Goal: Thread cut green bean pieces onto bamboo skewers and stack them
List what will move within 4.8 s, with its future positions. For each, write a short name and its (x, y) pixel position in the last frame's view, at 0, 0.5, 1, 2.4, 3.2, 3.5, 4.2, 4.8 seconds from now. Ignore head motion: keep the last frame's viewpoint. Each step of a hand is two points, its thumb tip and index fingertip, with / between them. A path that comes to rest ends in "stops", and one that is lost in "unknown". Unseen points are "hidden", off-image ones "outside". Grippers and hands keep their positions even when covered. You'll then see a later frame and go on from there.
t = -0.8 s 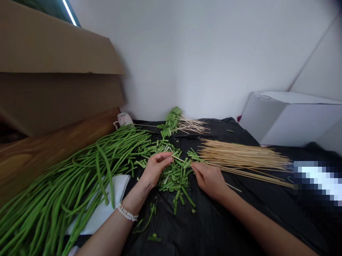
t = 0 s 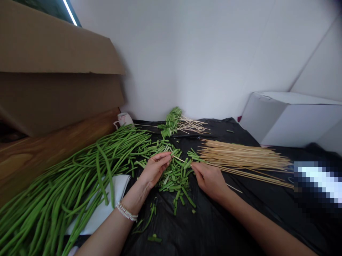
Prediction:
left hand: (172, 158)/(171, 154) (174, 159)/(173, 157) (180, 165)/(180, 164) (172, 158)/(172, 152) (173, 159)/(173, 155) (175, 162)/(174, 159) (171, 156)/(173, 156) (178, 170)/(178, 156)

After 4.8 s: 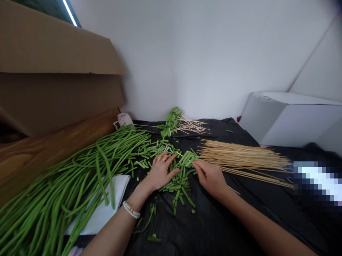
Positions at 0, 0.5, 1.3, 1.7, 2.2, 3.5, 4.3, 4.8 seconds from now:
left hand: (178, 170)/(178, 156) (174, 162)/(172, 165) (169, 156)/(169, 152) (172, 158)/(173, 154) (173, 159)/(172, 155) (174, 161)/(173, 159) (177, 169)/(175, 169) (176, 170)/(176, 170)
right hand: (196, 166)/(191, 166) (196, 166)/(191, 166) (193, 168)/(190, 169) (194, 168)/(190, 169) (194, 167)/(190, 169) (193, 170)/(189, 172) (195, 166)/(191, 167) (195, 166)/(191, 167)

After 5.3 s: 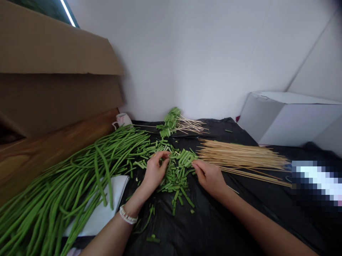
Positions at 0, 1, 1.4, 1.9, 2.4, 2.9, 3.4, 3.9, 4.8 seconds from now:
bamboo skewer with green bean pieces: (188, 159) (186, 163) (185, 164) (185, 164) (184, 167) (188, 159) (187, 160) (187, 160) (185, 164)
left hand: (169, 159)/(171, 155) (171, 158)/(170, 152) (171, 159)/(168, 151) (171, 159)/(170, 151) (175, 163)/(173, 155) (162, 154)/(163, 152) (167, 163)/(168, 162) (168, 159)/(166, 157) (170, 156)/(172, 157)
right hand: (194, 166)/(191, 166) (192, 168)/(189, 170) (192, 169)/(189, 170) (192, 168)/(188, 171) (192, 170)/(189, 175) (195, 165)/(192, 166) (194, 166)/(190, 167) (194, 167)/(191, 168) (192, 168)/(189, 171)

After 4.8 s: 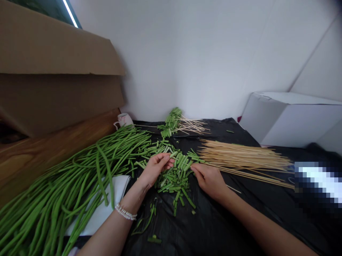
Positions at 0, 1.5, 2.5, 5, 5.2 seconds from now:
bamboo skewer with green bean pieces: (186, 164) (185, 164) (188, 158) (192, 114) (184, 105)
left hand: (171, 157)/(173, 157) (172, 158)/(172, 157) (171, 157)/(171, 156) (180, 168)/(180, 168) (178, 166)/(179, 165)
right hand: (193, 169)/(190, 171) (193, 169)/(190, 172) (196, 165)/(192, 166) (202, 120)/(200, 121) (193, 113)/(192, 113)

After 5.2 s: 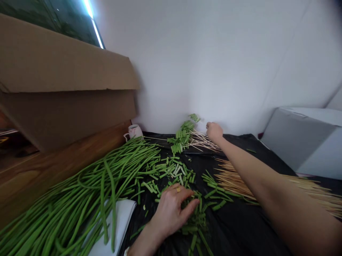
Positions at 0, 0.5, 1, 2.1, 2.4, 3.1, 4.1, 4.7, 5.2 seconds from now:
bamboo skewer with green bean pieces: (199, 119) (197, 129) hidden hidden hidden hidden hidden hidden hidden
thin bamboo skewer: hidden hidden hidden (215, 174) (214, 177) (203, 176) (244, 178) (249, 189) (203, 189)
left hand: (197, 201)/(197, 197) (198, 202)/(199, 199) (198, 200)/(199, 197) (185, 188)/(188, 186) (187, 190)/(190, 189) (180, 182)/(182, 177) (182, 184)/(185, 180) stops
right hand: (209, 128)/(207, 128) (216, 136)/(214, 134) (255, 168)/(253, 170) (219, 176)/(218, 180) (215, 188)/(217, 184) (203, 183)/(209, 185) (251, 189)/(248, 190) (261, 205)/(257, 204) (203, 201)/(201, 199)

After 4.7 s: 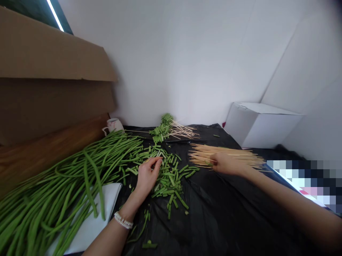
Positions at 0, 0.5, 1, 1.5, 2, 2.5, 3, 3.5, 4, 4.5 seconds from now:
thin bamboo skewer: (208, 159) (177, 165) (186, 159) (177, 165) (181, 163) (183, 157) (180, 165) (181, 165) (178, 169) (182, 164)
cut green bean piece: hidden hidden hidden hidden (174, 165) (164, 161) (161, 161) (162, 162) (174, 170) (179, 163)
left hand: (161, 161)/(163, 159) (160, 160)/(163, 159) (164, 163)/(167, 163) (164, 164)/(167, 164) (174, 170)/(172, 165) (164, 159)/(163, 160) (161, 159)/(161, 158) (163, 160)/(165, 159) (173, 168)/(173, 170) (166, 161)/(166, 160)
right hand: (215, 167)/(213, 168) (177, 172)/(176, 171) (188, 164)/(186, 164) (179, 167)/(177, 165) (179, 170)/(180, 172) (187, 161)/(183, 163) (184, 167)/(180, 166) (184, 168)/(180, 166) (181, 171)/(177, 172) (184, 166)/(181, 166)

